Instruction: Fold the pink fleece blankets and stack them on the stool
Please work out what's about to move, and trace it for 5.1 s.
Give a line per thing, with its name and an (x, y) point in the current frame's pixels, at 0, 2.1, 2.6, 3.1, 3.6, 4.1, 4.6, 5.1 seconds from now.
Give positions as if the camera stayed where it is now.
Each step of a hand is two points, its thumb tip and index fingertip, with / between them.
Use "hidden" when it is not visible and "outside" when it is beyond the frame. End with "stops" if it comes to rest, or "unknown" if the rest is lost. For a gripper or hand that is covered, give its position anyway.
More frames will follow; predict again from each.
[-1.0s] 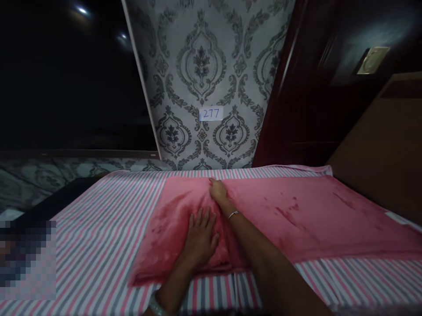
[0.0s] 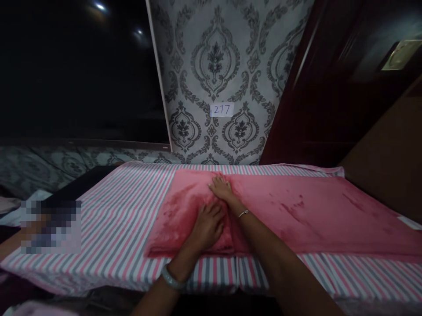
pink fleece blanket: (254, 211) (236, 201) (237, 203) (240, 208) (238, 210) (236, 209) stops
left hand: (222, 222)/(226, 213) (232, 201)/(231, 192) (234, 203)/(233, 194) (235, 206)/(236, 196) (235, 207)/(236, 198) (236, 208)/(237, 198) (236, 208)/(237, 200) (253, 182)/(248, 175)
right hand: (209, 184)/(211, 177) outside (420, 225)/(417, 227) (375, 198)/(375, 201) (298, 227)/(283, 217) (283, 218)/(273, 206) (278, 239)/(263, 222) (279, 242)/(265, 223)

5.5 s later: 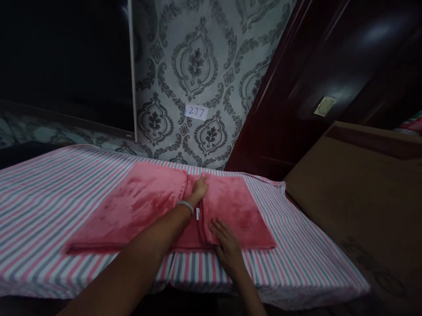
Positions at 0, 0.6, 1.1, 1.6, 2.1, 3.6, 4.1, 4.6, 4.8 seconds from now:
pink fleece blanket: (188, 213) (189, 211) (188, 205) (188, 204) (184, 205) (151, 211) (148, 208) (152, 208) (156, 212)
left hand: (208, 185)/(206, 175) (215, 180)/(212, 175) (219, 200)/(219, 190) (222, 218)/(223, 201) (213, 222)/(215, 209) unknown
right hand: (220, 244)/(209, 225) (216, 245)/(209, 226) (206, 233)/(208, 217) (260, 228)/(263, 216) (262, 229)/(267, 224) (183, 211)/(182, 203) (193, 218)/(191, 214) (190, 221)/(191, 214) (185, 219)/(192, 211)

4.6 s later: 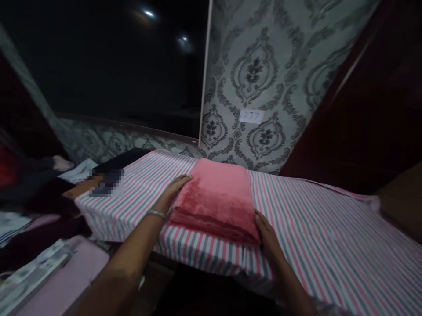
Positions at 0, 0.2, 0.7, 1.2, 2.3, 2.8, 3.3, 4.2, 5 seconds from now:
pink fleece blanket: (219, 198) (222, 202) (227, 193) (232, 212) (226, 204) (232, 210) (235, 196) (226, 198) (221, 196)
left hand: (192, 177)/(189, 175) (196, 178)/(193, 177) (197, 168)/(196, 168) (197, 229)/(194, 216) (182, 196)/(182, 194) (189, 194)/(191, 193) (190, 172)/(188, 171) (191, 219)/(191, 195) (180, 211)/(191, 199)
right hand: (256, 215)/(252, 210) (250, 213)/(252, 207) (249, 191)/(249, 183) (262, 188)/(261, 185) (269, 223)/(266, 217) (259, 221)/(261, 211) (273, 195)/(265, 191) (263, 235)/(268, 211) (266, 238)/(257, 213)

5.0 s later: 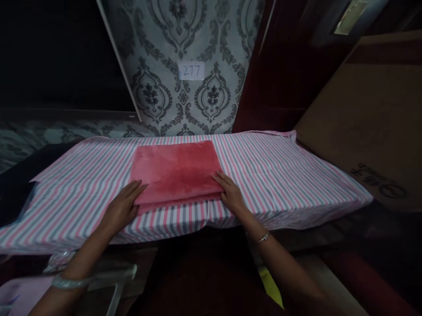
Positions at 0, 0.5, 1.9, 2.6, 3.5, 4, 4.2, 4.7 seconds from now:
pink fleece blanket: (177, 172) (174, 173) (176, 173) (179, 173) (179, 178) (185, 178) (189, 183) (187, 184)
left hand: (134, 204)/(145, 187) (200, 197)/(207, 180) (210, 190)/(214, 180) (214, 202)/(220, 191) (134, 194)/(124, 187) (143, 187)/(137, 177) (152, 202)/(143, 188) (152, 212)/(144, 194)
right hand: (224, 193)/(212, 175) (232, 210)/(231, 193) (220, 185)/(217, 176) (220, 185)/(215, 175) (216, 193)/(219, 176) (226, 180)/(227, 166) (232, 184)/(231, 175) (168, 222)/(151, 203)

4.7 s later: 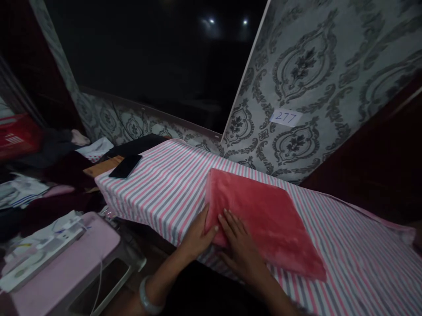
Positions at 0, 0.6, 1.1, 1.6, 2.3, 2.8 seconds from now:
pink fleece blanket: (260, 219) (257, 218) (257, 219) (253, 216) (250, 213) (247, 212)
left hand: (216, 226)/(210, 203) (212, 225)/(212, 209) (213, 180)/(213, 183) (216, 174)/(213, 176) (217, 171)/(214, 171) (215, 173)/(212, 177)
right hand: (223, 245)/(220, 217) (226, 242)/(223, 221) (224, 243)/(216, 219) (221, 244)/(213, 216) (218, 240)/(212, 214) (214, 240)/(212, 214)

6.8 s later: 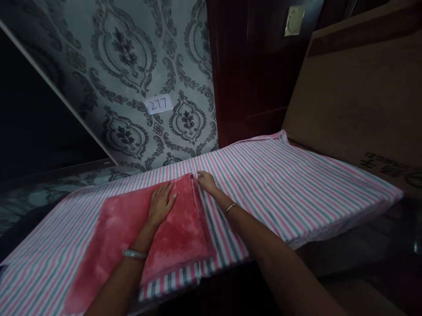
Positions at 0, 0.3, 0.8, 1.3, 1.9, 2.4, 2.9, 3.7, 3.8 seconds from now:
pink fleece blanket: (146, 235) (147, 237) (148, 235) (148, 235) (150, 232) (150, 227) (148, 231) (152, 233) (151, 233)
left hand: (175, 193)/(174, 183) (175, 194)/(174, 184) (176, 194)/(174, 183) (177, 194)/(174, 182) (189, 201)/(201, 198) (192, 205)/(201, 203) (200, 212)/(194, 191) (211, 238)/(203, 211) (209, 239)/(202, 211)
right hand: (197, 180)/(194, 172) (194, 177)/(192, 176) (191, 181)/(191, 183) (191, 183)/(190, 184) (190, 186)/(190, 186) (191, 185)/(189, 185) (191, 182)/(188, 184) (196, 174)/(194, 181) (198, 173)/(195, 178)

